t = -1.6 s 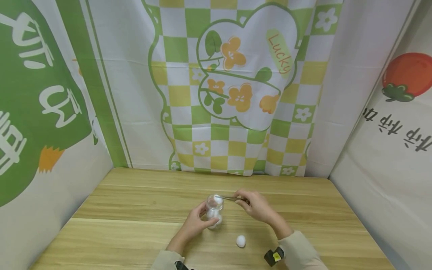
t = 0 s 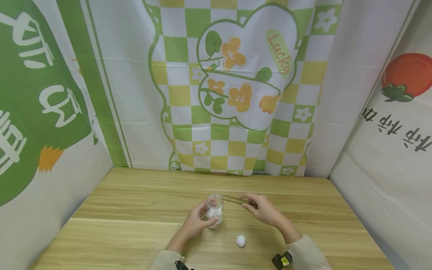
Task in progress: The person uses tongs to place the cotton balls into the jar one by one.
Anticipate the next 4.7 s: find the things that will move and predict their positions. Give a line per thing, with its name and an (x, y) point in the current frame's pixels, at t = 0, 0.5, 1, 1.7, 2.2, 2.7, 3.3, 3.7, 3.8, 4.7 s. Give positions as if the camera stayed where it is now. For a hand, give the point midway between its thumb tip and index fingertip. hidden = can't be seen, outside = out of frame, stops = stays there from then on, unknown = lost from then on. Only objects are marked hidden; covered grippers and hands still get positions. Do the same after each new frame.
metal tongs: (239, 200) (241, 202) (243, 210) (245, 215) (247, 221) (251, 224) (254, 229) (256, 234) (256, 234) (256, 238)
right hand: (234, 201) (236, 203) (236, 209) (238, 215) (240, 219) (244, 222) (248, 228) (250, 232) (250, 233) (250, 237)

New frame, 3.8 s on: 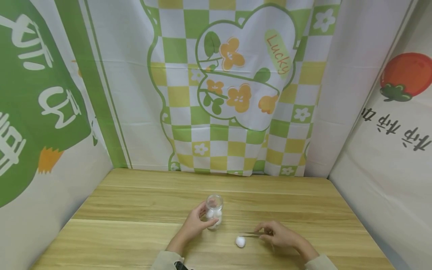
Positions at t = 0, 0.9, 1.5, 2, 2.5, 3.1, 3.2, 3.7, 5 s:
metal tongs: (255, 234) (255, 238) (256, 234) (254, 229) (253, 224) (251, 219) (251, 218) (251, 214) (245, 200)
white cotton ball: (240, 241) (240, 242) (240, 240) (239, 233) (237, 227) (237, 221) (236, 220) (235, 215) (229, 201)
right hand: (250, 233) (249, 237) (250, 234) (249, 229) (248, 224) (247, 219) (247, 218) (247, 213) (240, 201)

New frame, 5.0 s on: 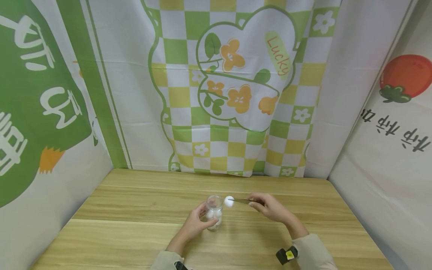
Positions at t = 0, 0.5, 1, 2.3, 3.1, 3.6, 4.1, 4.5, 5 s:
metal tongs: (245, 200) (240, 199) (235, 199) (232, 200) (241, 199) (243, 203) (243, 208) (244, 211) (247, 214)
white cotton ball: (229, 201) (223, 200) (219, 199) (213, 206) stops
right hand: (240, 201) (235, 200) (232, 199) (228, 200) (234, 199) (236, 203) (236, 207) (237, 207) (239, 208)

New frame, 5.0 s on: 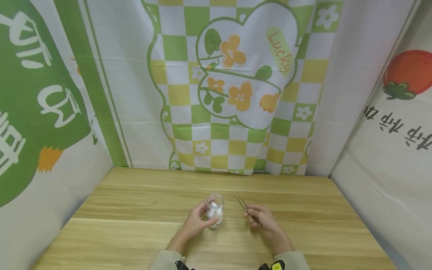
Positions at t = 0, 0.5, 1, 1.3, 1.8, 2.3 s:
metal tongs: (248, 212) (248, 216) (246, 219) (246, 221) (244, 223) hidden
right hand: (240, 206) (238, 211) (237, 213) (238, 215) (238, 218) unknown

